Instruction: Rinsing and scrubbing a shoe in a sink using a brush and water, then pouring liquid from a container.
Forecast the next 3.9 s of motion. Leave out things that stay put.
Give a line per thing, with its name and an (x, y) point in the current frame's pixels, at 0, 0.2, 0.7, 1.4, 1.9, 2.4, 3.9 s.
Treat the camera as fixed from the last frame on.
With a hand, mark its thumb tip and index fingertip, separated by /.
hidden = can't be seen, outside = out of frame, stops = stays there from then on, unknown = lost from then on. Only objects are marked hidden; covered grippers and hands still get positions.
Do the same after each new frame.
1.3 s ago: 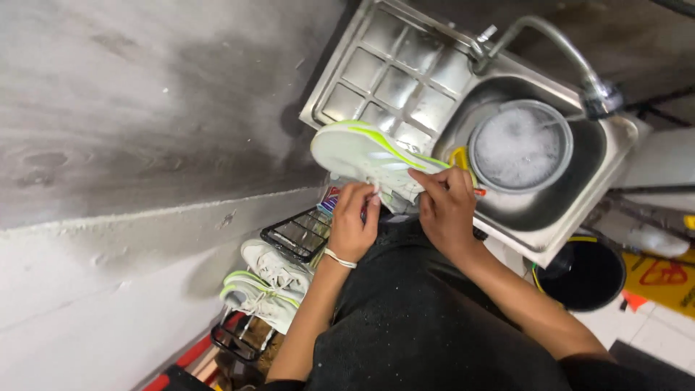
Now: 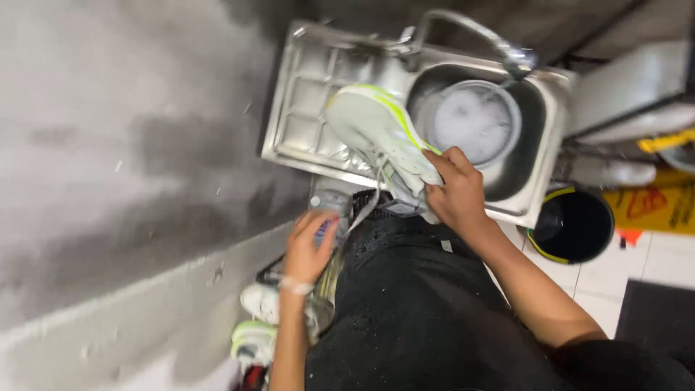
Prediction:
white sneaker with neon green trim: (389, 143) (334, 160) (343, 176) (332, 159) (338, 193) (353, 189) (359, 208)
white shoelace: (369, 201) (346, 213) (292, 240) (318, 213) (328, 209) (331, 216) (211, 251)
left hand: (334, 226)/(333, 217) (335, 188)/(330, 177) (252, 286)/(257, 305) (302, 246)/(301, 231) (312, 220)/(316, 220) (317, 216)/(313, 230) (85, 290)/(106, 287)
right hand: (432, 177)/(424, 152) (383, 191)/(373, 173) (388, 171)/(371, 169) (390, 158)/(376, 160) (391, 187)/(381, 191) (401, 215)/(383, 188) (371, 217)/(368, 217)

